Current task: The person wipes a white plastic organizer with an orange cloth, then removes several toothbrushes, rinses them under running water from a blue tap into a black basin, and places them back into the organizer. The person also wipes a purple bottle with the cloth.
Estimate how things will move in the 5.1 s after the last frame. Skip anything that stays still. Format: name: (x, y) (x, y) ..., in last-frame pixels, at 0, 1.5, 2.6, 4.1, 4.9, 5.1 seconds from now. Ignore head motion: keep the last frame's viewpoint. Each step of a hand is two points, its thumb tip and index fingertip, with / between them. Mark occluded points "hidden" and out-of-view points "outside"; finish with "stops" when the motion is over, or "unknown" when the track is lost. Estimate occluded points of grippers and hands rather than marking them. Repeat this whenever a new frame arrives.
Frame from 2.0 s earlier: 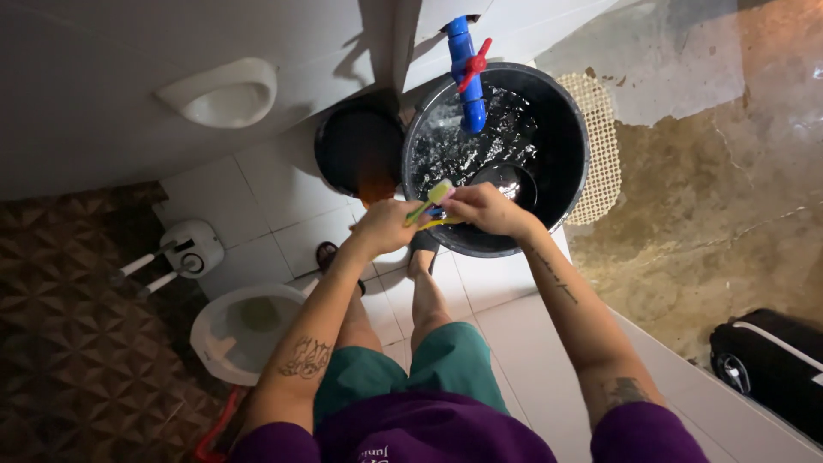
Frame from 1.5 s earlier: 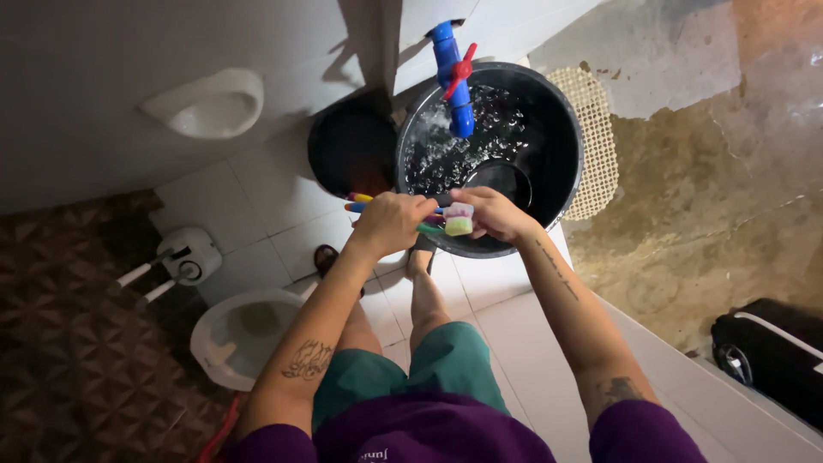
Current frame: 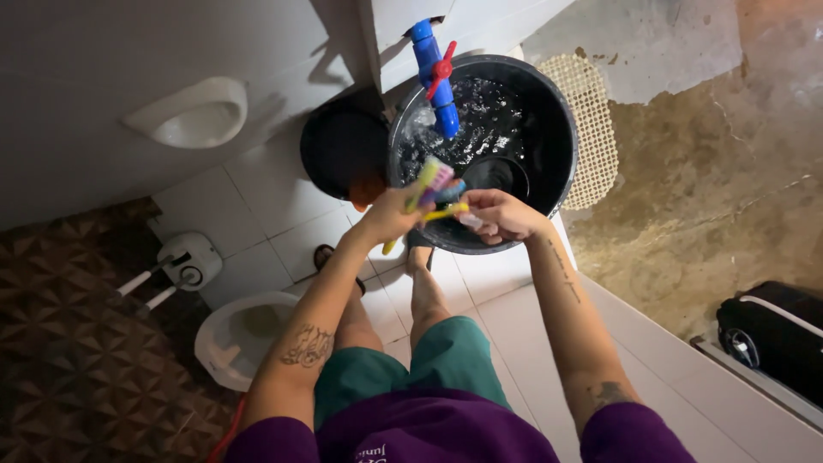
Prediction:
bunch of colorful toothbrushes: (417, 202) (412, 225) (409, 208) (422, 215) (396, 214) (394, 215)
clear toothbrush cap: (430, 168) (464, 239) (448, 176) (467, 198) hidden hidden
left hand: (434, 208)/(438, 187) (421, 223)/(416, 221) (427, 204)/(412, 198) (429, 222)/(432, 212) (415, 209)/(410, 207) (410, 207)/(408, 204)
right hand: (470, 212)/(461, 205) (457, 213)/(463, 225) (463, 179)/(460, 187) (462, 192)/(458, 206) (456, 182)/(447, 177) (449, 217)/(441, 217)

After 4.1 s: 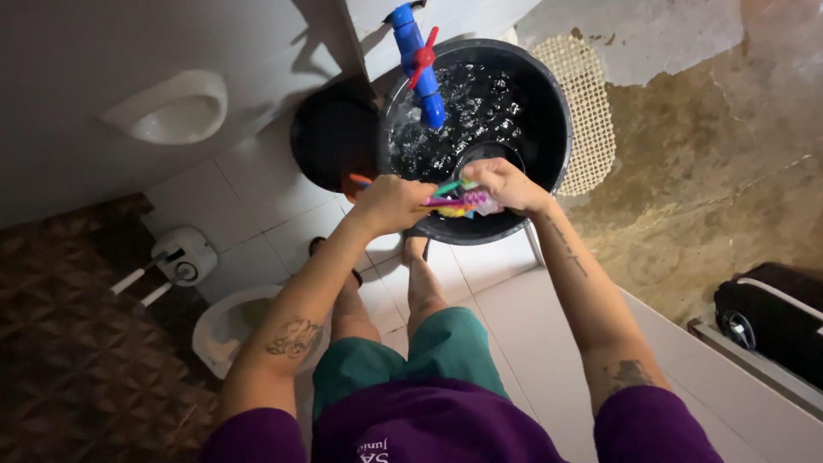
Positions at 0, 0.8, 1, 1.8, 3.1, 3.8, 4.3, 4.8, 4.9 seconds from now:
bunch of colorful toothbrushes: (424, 198) (398, 196) (396, 197) (400, 201) (383, 227) (390, 233) stops
black water dipper: (492, 165) (492, 165) (492, 165) (523, 152) (335, 270) (299, 290) (276, 286) (284, 283) (283, 283)
left hand: (432, 205)/(434, 194) (417, 191)/(412, 189) (413, 190)/(410, 186) (414, 199)/(416, 192) (401, 189)/(406, 195) (385, 172)/(393, 181) (390, 179)/(394, 181) (382, 178)/(390, 185) (387, 188)/(389, 188)
right hand: (466, 174)/(461, 188) (460, 163)/(451, 157) (453, 199)/(444, 199) (505, 207)/(499, 208) (418, 243)/(414, 249) (419, 247)/(419, 256) stops

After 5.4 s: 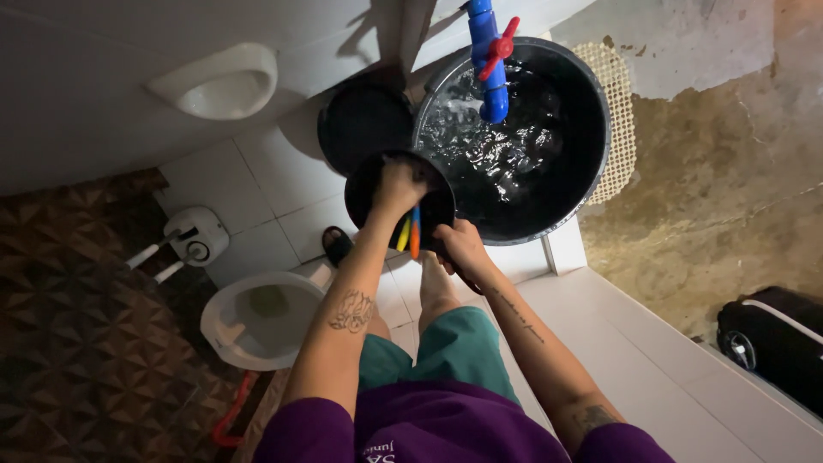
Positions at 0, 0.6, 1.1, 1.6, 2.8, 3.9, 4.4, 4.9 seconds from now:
bunch of colorful toothbrushes: (409, 224) (387, 234) (375, 215) (399, 226) (410, 224) (362, 219) (363, 245) (374, 191)
black water dipper: (400, 199) (399, 202) (399, 199) (402, 200) (402, 195) (389, 88) (402, 160) (516, 187)
left hand: (422, 178)/(414, 176) (399, 187)/(399, 182) (431, 196)/(429, 183) (419, 185)/(414, 184) (417, 175)/(410, 164) (392, 185)/(389, 178) (390, 173)/(382, 160) (391, 160)/(389, 161)
right hand: (438, 229)/(436, 241) (439, 231)/(436, 244) (439, 228)/(437, 241) (440, 229)/(440, 246) (442, 224)/(443, 238) (401, 162)/(400, 153) (390, 189)/(394, 175) (466, 180)/(457, 166)

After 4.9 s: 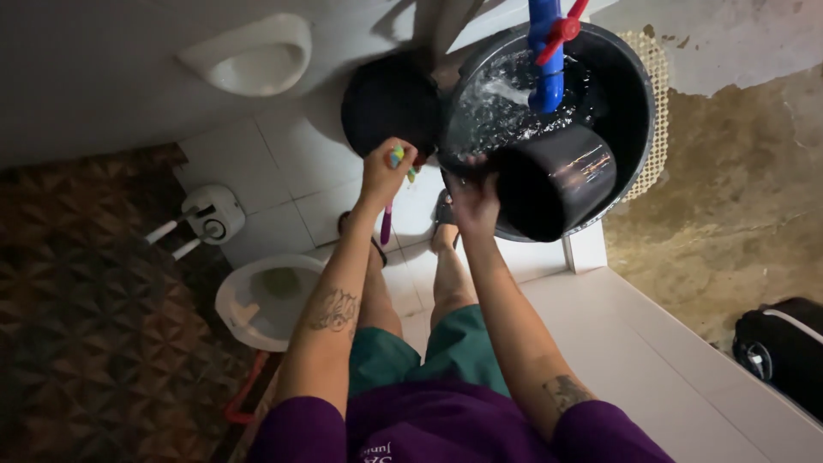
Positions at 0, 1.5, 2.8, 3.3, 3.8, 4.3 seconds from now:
bunch of colorful toothbrushes: (395, 183) (431, 167) (412, 191) (408, 193) (419, 198) (434, 203)
black water dipper: (547, 183) (549, 148) (549, 148) hidden hidden hidden
left hand: (414, 151)/(412, 151) (442, 169)/(456, 160) (425, 185)/(426, 184) (420, 185)/(421, 185) (434, 190)/(434, 188) (453, 196)/(452, 196)
right hand: (492, 172)/(483, 157) (429, 196)/(423, 175) (511, 171)/(517, 171) (457, 176)/(453, 172) (446, 180)/(452, 162) (482, 220)/(475, 213)

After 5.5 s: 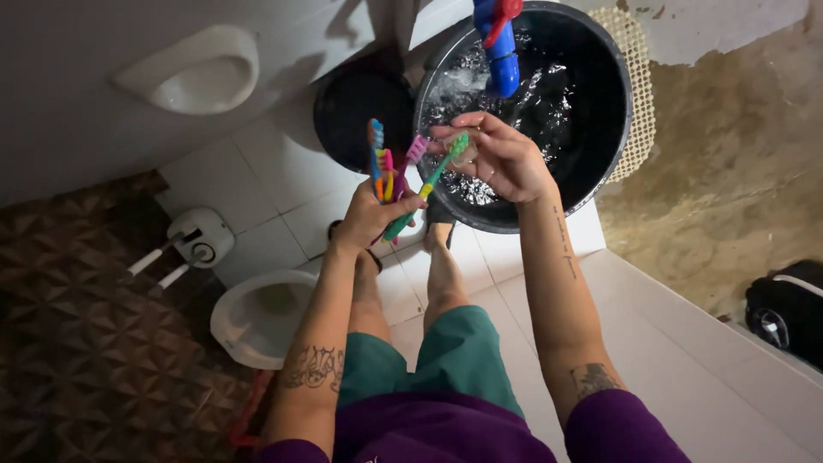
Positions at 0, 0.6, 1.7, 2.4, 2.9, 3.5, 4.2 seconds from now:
bunch of colorful toothbrushes: (401, 185) (403, 188) (414, 192) stops
left hand: (420, 202)/(410, 198) (424, 203)/(413, 199) (429, 204)/(419, 186) (430, 205)/(413, 188) (441, 209)/(433, 198) (438, 207)/(428, 200) (433, 202)/(421, 184)
right hand: (480, 136)/(456, 120) (489, 149)/(469, 146) (466, 138)/(457, 143) (473, 145)/(454, 135) (480, 143)/(463, 150) (483, 144)/(471, 127) (485, 145)/(469, 138)

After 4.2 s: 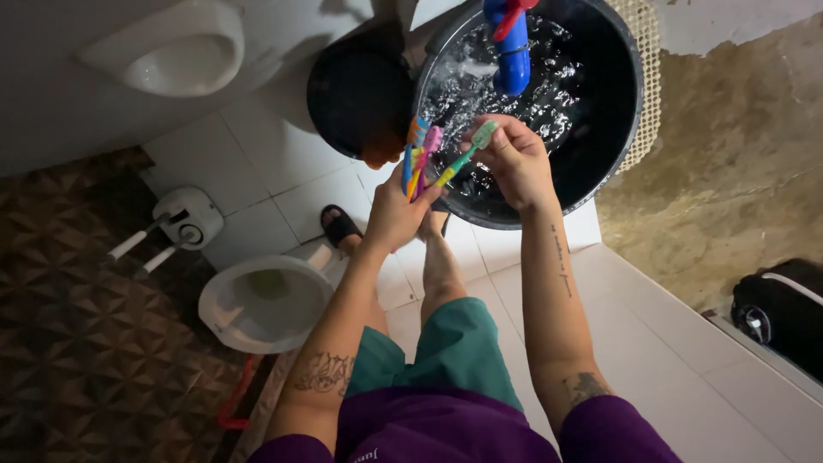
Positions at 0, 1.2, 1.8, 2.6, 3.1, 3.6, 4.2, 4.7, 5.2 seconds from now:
bunch of colorful toothbrushes: (423, 177) (432, 175) (424, 181) (441, 210) (447, 212) (448, 210) (446, 210) (438, 201) (440, 199)
clear toothbrush cap: (485, 134) (485, 130) (476, 130) (494, 167) (523, 194) (531, 194) (523, 184) (487, 158) (488, 152)
clear toothbrush cap: hidden hidden hidden hidden (474, 180) (486, 177) (477, 168) (460, 168) (460, 162)
left hand: (439, 187)/(427, 167) (447, 190)/(431, 176) (442, 189)/(438, 180) (456, 214)/(461, 196) (456, 227)/(473, 216) (455, 218)/(475, 213) (453, 212)/(471, 208) (446, 208)/(459, 203) (447, 204)/(458, 198)
right hand: (497, 129)/(480, 120) (476, 131)/(468, 133) (478, 145)/(471, 140) (491, 195)/(491, 185) (488, 170)/(487, 167) (496, 175)/(476, 168) (494, 170)/(472, 154) (520, 168)/(536, 137) (459, 207)/(467, 190)

